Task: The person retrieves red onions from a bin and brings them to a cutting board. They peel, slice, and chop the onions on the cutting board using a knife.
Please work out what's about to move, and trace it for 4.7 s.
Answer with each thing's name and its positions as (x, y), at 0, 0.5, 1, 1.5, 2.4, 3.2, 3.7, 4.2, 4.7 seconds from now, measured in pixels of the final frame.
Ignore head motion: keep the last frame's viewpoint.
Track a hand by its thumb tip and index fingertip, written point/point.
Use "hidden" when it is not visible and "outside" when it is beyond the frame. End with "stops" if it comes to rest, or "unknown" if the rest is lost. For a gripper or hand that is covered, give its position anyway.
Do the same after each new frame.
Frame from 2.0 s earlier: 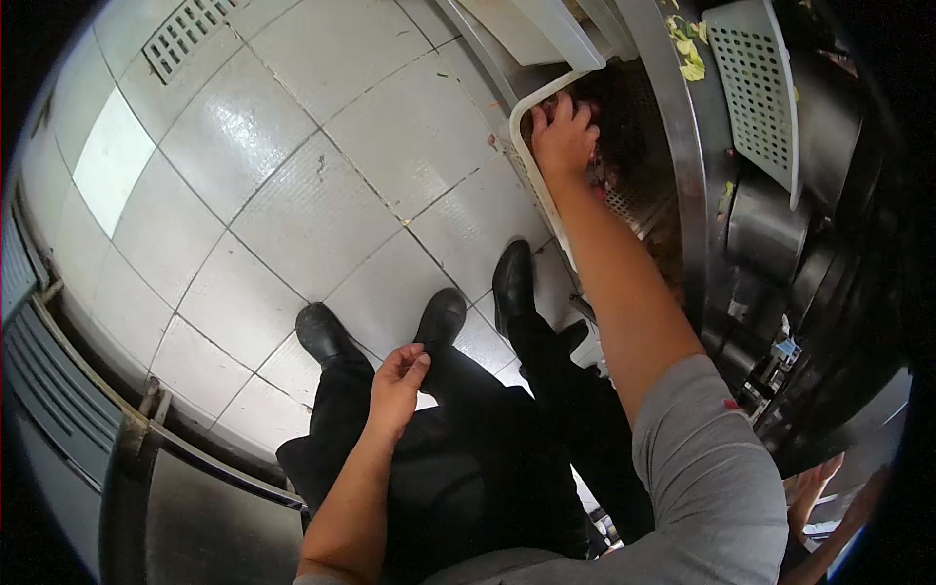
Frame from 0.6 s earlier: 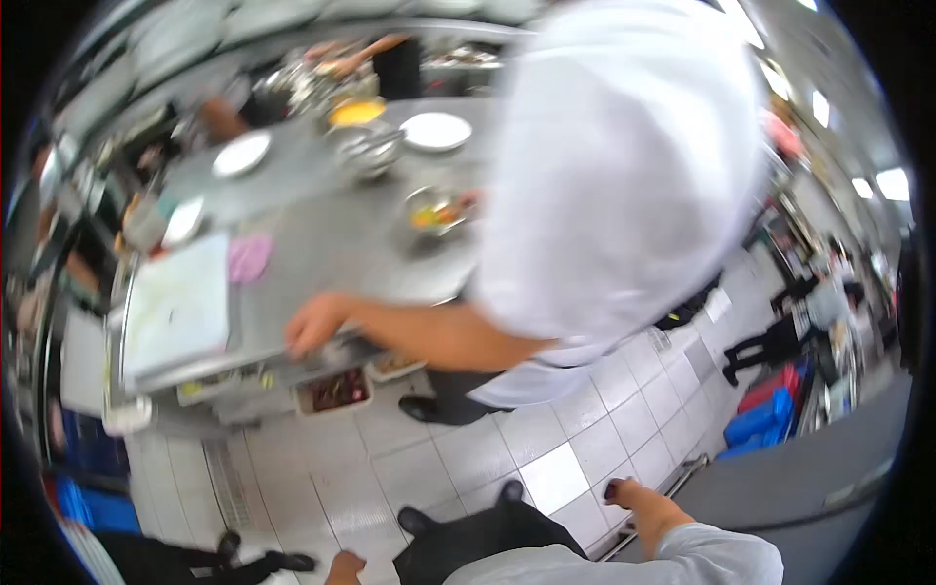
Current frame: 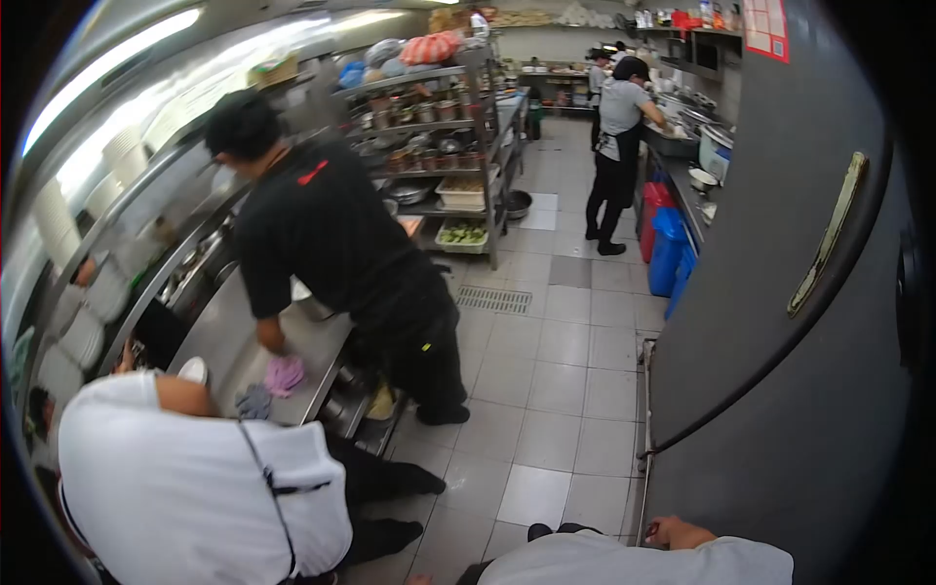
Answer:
round red onion: hidden hidden hidden hidden hidden hidden hidden (522, 91) (502, 90)

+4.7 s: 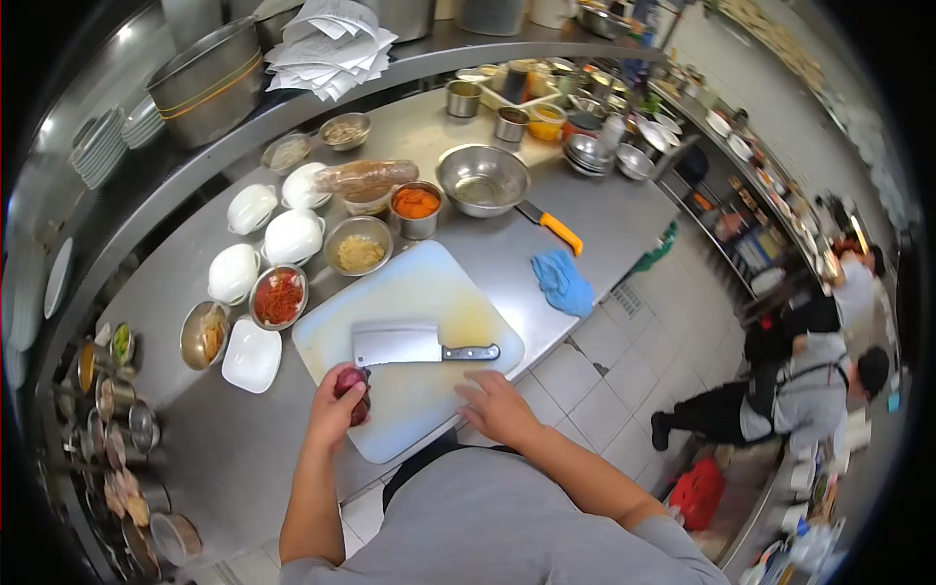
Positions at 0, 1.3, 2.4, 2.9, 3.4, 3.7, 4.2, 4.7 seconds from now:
steel cleaver with black handle: (415, 345) (488, 314) (470, 327) (433, 330) (460, 324) (474, 332) (474, 336) (452, 334)
red onion: hidden (461, 325) (453, 327) (455, 342) (459, 342) (456, 344) (457, 346) (460, 351)
round red onion: (348, 383) (394, 383) stops
dark red onion: (357, 409) (351, 371) stops
left hand: (362, 383)/(357, 367) (461, 328)/(452, 321) (453, 328)/(445, 322) (464, 333)/(455, 329) (462, 343)/(452, 329) (460, 343)/(448, 332) (459, 342)/(447, 334) (454, 352)/(450, 338)
right hand: (461, 411)/(457, 387) (548, 318)/(546, 311) (520, 342)/(527, 333) (491, 343)/(493, 334) (515, 332)/(520, 325) (533, 337)/(538, 329) (533, 340)/(536, 332) (509, 341)/(511, 333)

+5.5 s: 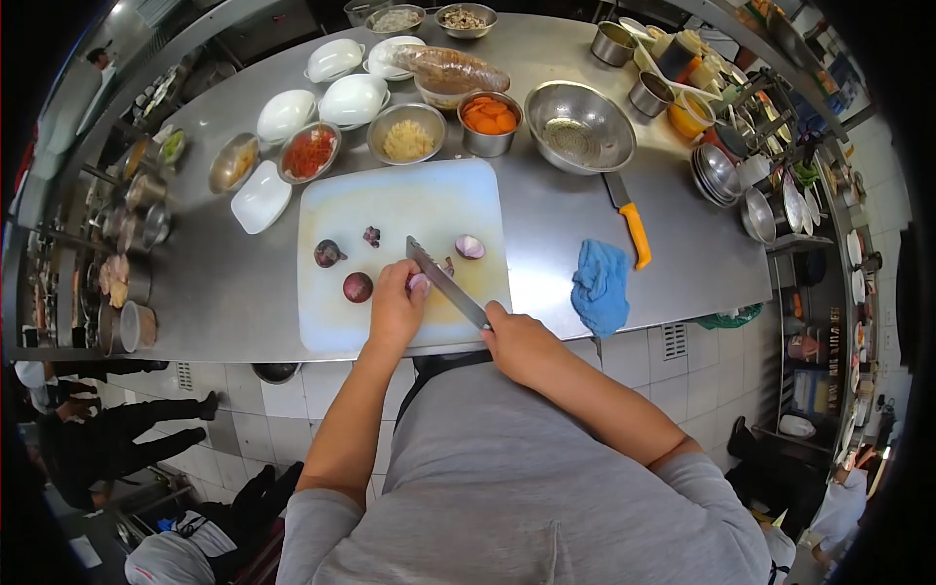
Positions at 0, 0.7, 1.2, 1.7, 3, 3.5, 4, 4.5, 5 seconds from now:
steel cleaver with black handle: (446, 282) (454, 223) (454, 216) (436, 228) (424, 240) (421, 242) (415, 254) (426, 244) (423, 245)
red onion: (418, 284) (451, 305) (449, 318) (444, 296) (447, 312) stops
left hand: (422, 280)/(415, 268) (448, 304)/(444, 287) (445, 312)/(451, 293) (440, 291)/(442, 275) (443, 308)/(453, 289) (447, 310)/(457, 294) (450, 310)/(457, 293) (446, 316)/(450, 286) (453, 317)/(447, 280)
right hand: (484, 328)/(495, 322) (473, 300)/(487, 278) (483, 282)/(491, 263) (461, 300)/(471, 273) (463, 309)/(470, 282) stops

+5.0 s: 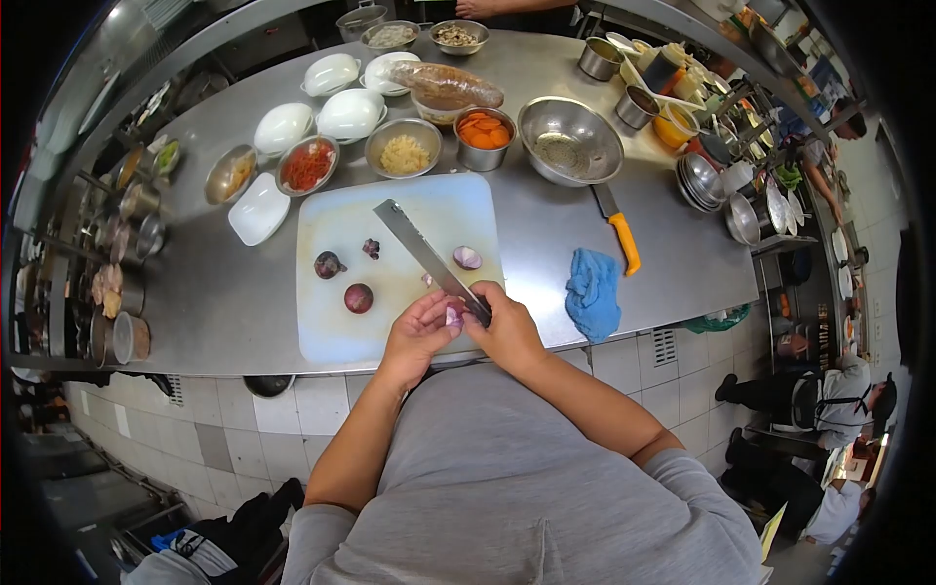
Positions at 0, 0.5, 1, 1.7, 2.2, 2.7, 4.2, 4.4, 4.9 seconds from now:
steel cleaver with black handle: (426, 254) (423, 261) (449, 242) (433, 252) (428, 255) (432, 252) (447, 236) (478, 231) (501, 263)
red onion: (453, 316) (452, 318) (445, 317) (451, 319) (453, 321) (459, 321) (436, 295) (415, 247) (414, 241)
left hand: (456, 324)/(448, 288) (455, 328)/(445, 294) (450, 326)/(441, 290) (458, 326)/(453, 299) (460, 328)/(453, 303) (465, 329)/(458, 300) (427, 281)/(432, 277) (406, 240)/(405, 236) (471, 260)/(469, 240)
right hand: (464, 313)/(475, 289) (462, 317)/(473, 294) (470, 305)/(487, 284) (464, 314)/(478, 290) (465, 317)/(477, 294) (470, 310)/(481, 289) (475, 296)/(487, 279) (497, 290)/(507, 269) (529, 311)/(539, 303)

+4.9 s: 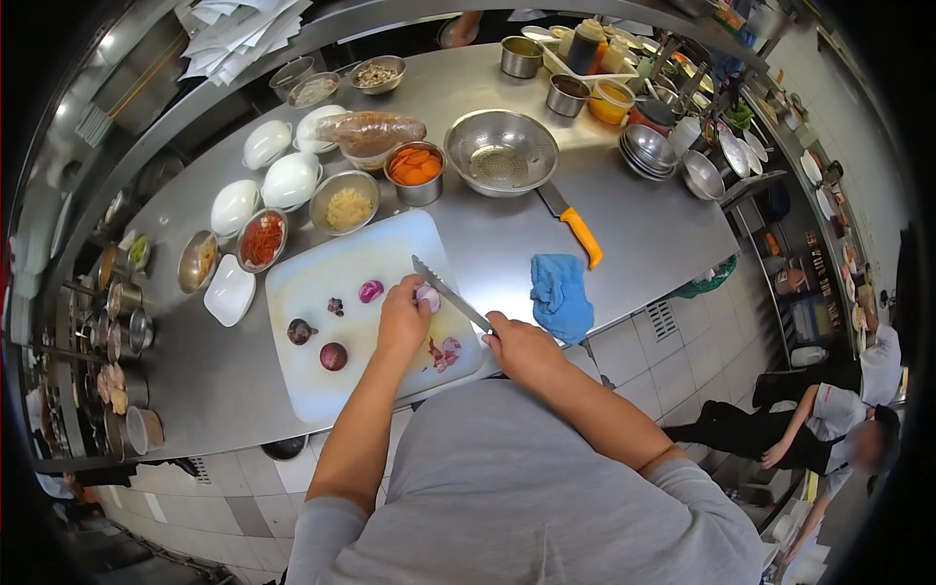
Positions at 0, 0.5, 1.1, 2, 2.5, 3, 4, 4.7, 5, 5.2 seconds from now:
steel cleaver with black handle: (450, 295) (463, 301) (453, 292) (435, 301) (433, 300) (390, 272) (400, 269) (384, 296) (397, 278) (394, 281)
red onion half: (427, 297) (429, 297) (432, 300) (407, 302) (401, 316) (416, 344) (423, 344) (417, 353) (419, 349) (417, 341)
left hand: (425, 297)/(419, 278) (428, 297)/(424, 281) (420, 305)/(432, 298) (404, 298)/(401, 283) (399, 314)/(392, 297) (417, 340)/(421, 321) (429, 343)/(421, 323) (427, 359)/(414, 325) (421, 358)/(412, 318) (419, 351)/(410, 317)
right hand: (488, 335)/(497, 324) (502, 344)/(515, 336) (484, 331)/(497, 325) (467, 339)/(478, 334) (465, 340)/(476, 331) (432, 332)/(433, 312) (431, 329)/(436, 304) (431, 347)/(429, 314) (435, 339)/(437, 305) (433, 340)/(435, 305)

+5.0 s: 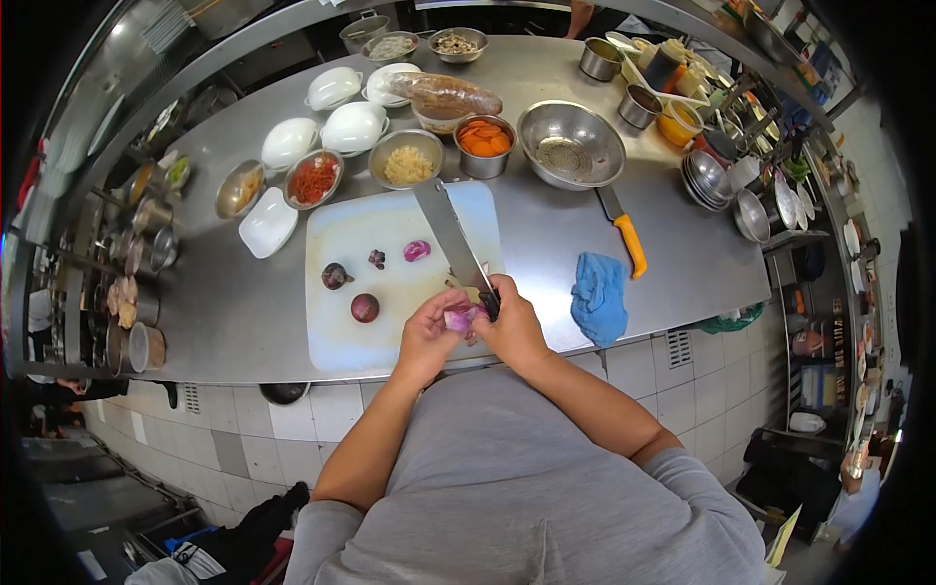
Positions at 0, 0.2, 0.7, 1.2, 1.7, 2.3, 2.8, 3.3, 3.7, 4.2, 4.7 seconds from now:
steel cleaver with black handle: (453, 241) (449, 244) (448, 247) (438, 254) (481, 253) (472, 295) (457, 285) (412, 323) (400, 317) (381, 311) (398, 311)
red onion half: (459, 317) (459, 309) (447, 320) (437, 324) (416, 268) (425, 244) stops
round red onion: (366, 307) (366, 307) (366, 307) (366, 307) (366, 307) (366, 307) (374, 311) (389, 322) stops
left hand: (459, 327)/(458, 285) (459, 319)/(456, 284) (458, 322)/(461, 297) (443, 325)/(440, 299) (419, 266)/(407, 252) (414, 279)/(415, 261) (379, 322)/(367, 300) (390, 325)/(379, 312) (387, 324)/(377, 311) (394, 326)/(381, 314) (383, 332)/(378, 314)
right hand: (479, 311)/(487, 277) (476, 312)/(485, 277) (469, 310)/(481, 281) (469, 314)/(478, 288) (500, 300)/(512, 277) (520, 330)/(516, 309) (508, 323)/(508, 302) (465, 357)/(469, 337) (449, 350)/(462, 338) (426, 341)/(437, 330) (445, 338)/(454, 325)

